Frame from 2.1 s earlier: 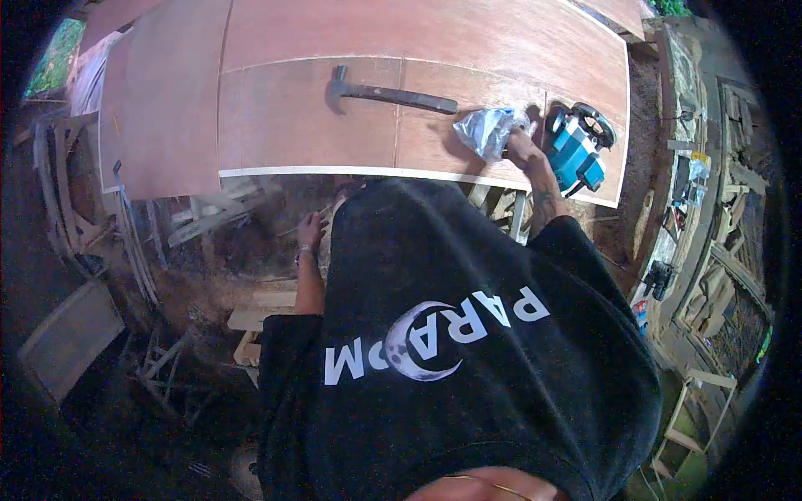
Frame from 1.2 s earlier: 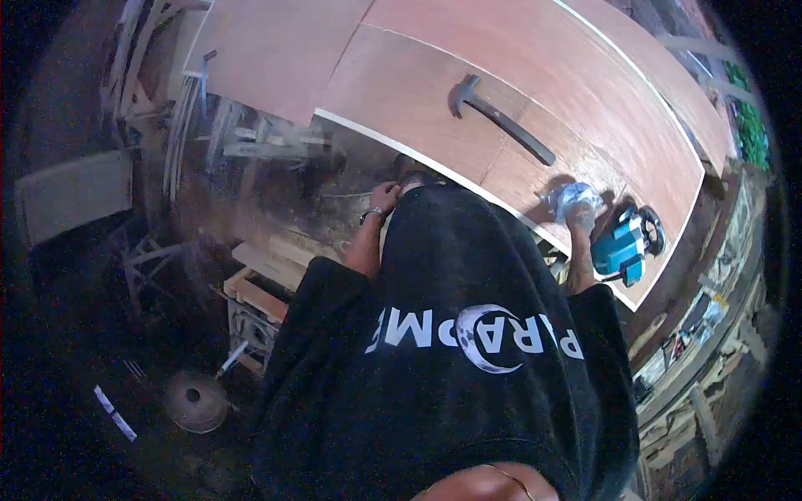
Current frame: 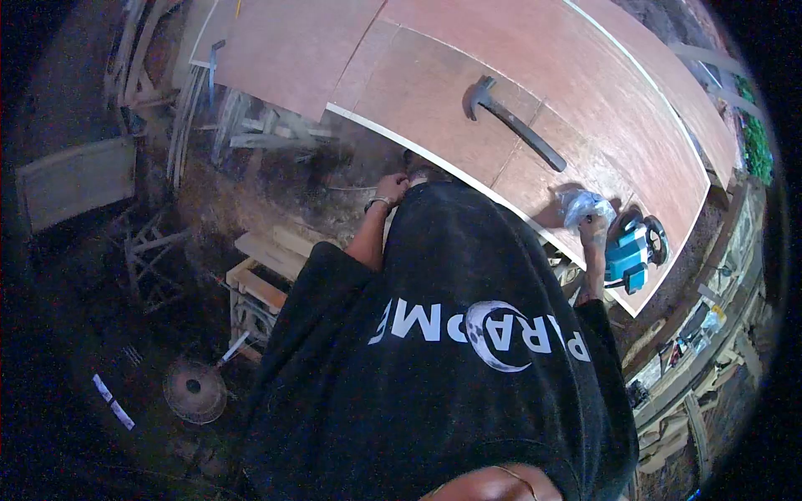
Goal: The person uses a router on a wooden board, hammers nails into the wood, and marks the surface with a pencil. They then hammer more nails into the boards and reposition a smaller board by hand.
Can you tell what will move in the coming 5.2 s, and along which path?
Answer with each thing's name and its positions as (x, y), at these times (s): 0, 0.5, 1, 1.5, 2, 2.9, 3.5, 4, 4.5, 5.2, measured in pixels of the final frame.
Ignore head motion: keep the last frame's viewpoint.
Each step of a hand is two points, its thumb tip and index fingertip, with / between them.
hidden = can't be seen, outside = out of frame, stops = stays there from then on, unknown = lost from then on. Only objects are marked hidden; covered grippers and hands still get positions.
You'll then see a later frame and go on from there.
claw hammer: (514, 121) (514, 121) (514, 123) (513, 127) (412, 115) (398, 112) (424, 110) (398, 125) (402, 120) (476, 114)
left hand: (409, 180)/(408, 179) (505, 179)/(513, 169) (398, 141)/(404, 133) (351, 109)/(349, 106) (356, 112)/(355, 108) (355, 114)/(350, 110) (376, 120)/(371, 123) (372, 118)/(369, 118) (374, 120)/(369, 122) (364, 111)/(358, 119)
right hand: (583, 216)/(586, 213) (529, 181)/(528, 175) (505, 133)/(514, 118) (500, 140)/(512, 136) (396, 129)/(406, 134) (380, 133)/(390, 128) (392, 137)/(401, 133) (393, 140)/(400, 134) (390, 141)/(397, 133) (471, 136)/(487, 131)

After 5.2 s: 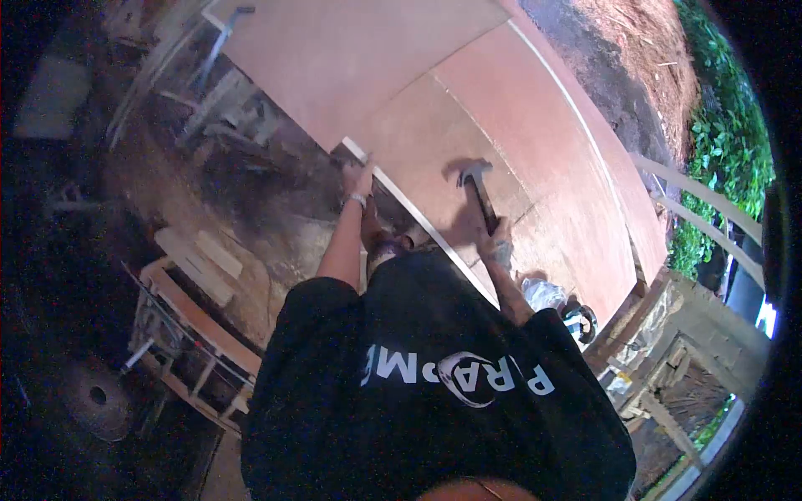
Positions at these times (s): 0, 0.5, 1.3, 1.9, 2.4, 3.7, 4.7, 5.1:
claw hammer: (482, 200) (489, 213) (489, 213) (489, 211) (445, 213) (352, 127) (326, 120) (352, 92)
yellow pencil: hidden outside outside outside outside (425, 172) stops
metal try square: (219, 44) (219, 44) (219, 44) (219, 44) (219, 44) (219, 44) (223, 38) (270, 49)
small plywood board: (351, 53) (351, 53) (352, 35) (363, 40) stops
left hand: (374, 155)/(359, 159) (319, 154)/(316, 149) (327, 132)/(330, 137) (265, 83)/(259, 84) outside (265, 69)/(265, 46) (233, 27)/(241, 35) (223, 30)/(224, 35)
right hand: (480, 223)/(493, 222) (593, 255)/(601, 237) unknown

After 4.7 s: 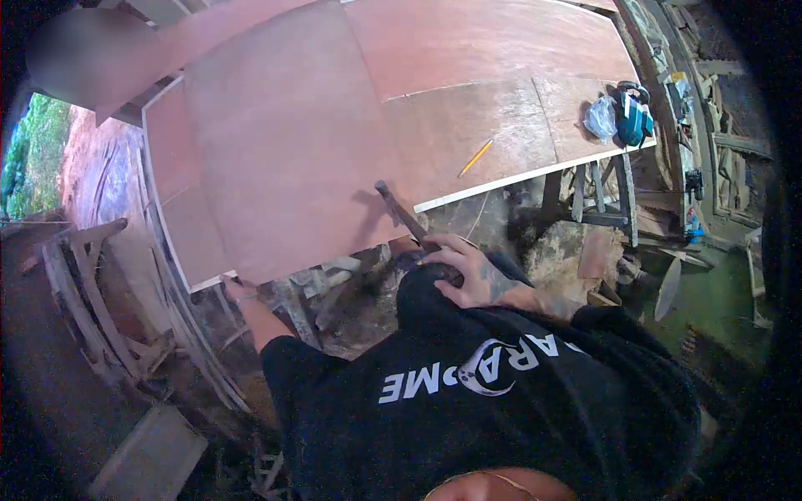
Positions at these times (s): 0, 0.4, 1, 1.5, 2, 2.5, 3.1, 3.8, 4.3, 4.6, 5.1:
claw hammer: (411, 225) (399, 193) (486, 154) (547, 147) (481, 92) (413, 44) outside outside (449, 25) (497, 55) (503, 95)
metal try square: (231, 281) (272, 240) (359, 167) (459, 127) (452, 131) stops
left hand: (225, 269)/(236, 262) (218, 277)/(222, 277) (372, 178)/(368, 172) (469, 146)/(477, 129) (438, 132)/(440, 134) (326, 69)/(326, 70) (337, 49)/(336, 50) (337, 48)/(336, 50) (394, 60)/(402, 59) (385, 99)/(386, 100) (287, 270)/(297, 266)
right hand: (442, 280)/(430, 259) (406, 191)/(405, 190) (538, 120)/(537, 131) (623, 150)/(617, 158) (529, 50)/(526, 60) (382, 3)/(388, 7) outside outside outside (463, 18)/(471, 22) (472, 124)/(464, 110)

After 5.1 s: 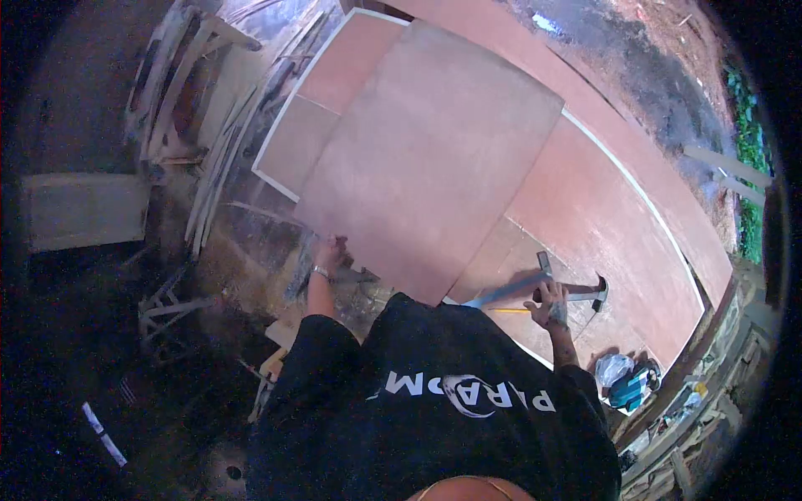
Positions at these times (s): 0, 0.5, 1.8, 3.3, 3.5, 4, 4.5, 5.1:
small plywood board: (426, 157) (407, 151) (319, 118) (319, 111) (322, 120) (329, 116) (330, 110) (331, 106)
left hand: (332, 234)/(340, 238) (300, 223)/(308, 226) (249, 204)/(253, 204) (250, 195)/(257, 194) (251, 198)/(258, 194) (255, 199)/(261, 199) (254, 196)/(264, 197) (257, 193)/(265, 193)
right hand: (533, 296)/(540, 284) (452, 234)/(445, 229) (368, 203)/(372, 202) (372, 173)/(382, 165) (362, 152)/(377, 137) (375, 125)/(388, 125) (387, 123)/(394, 123) (392, 121)/(395, 118)

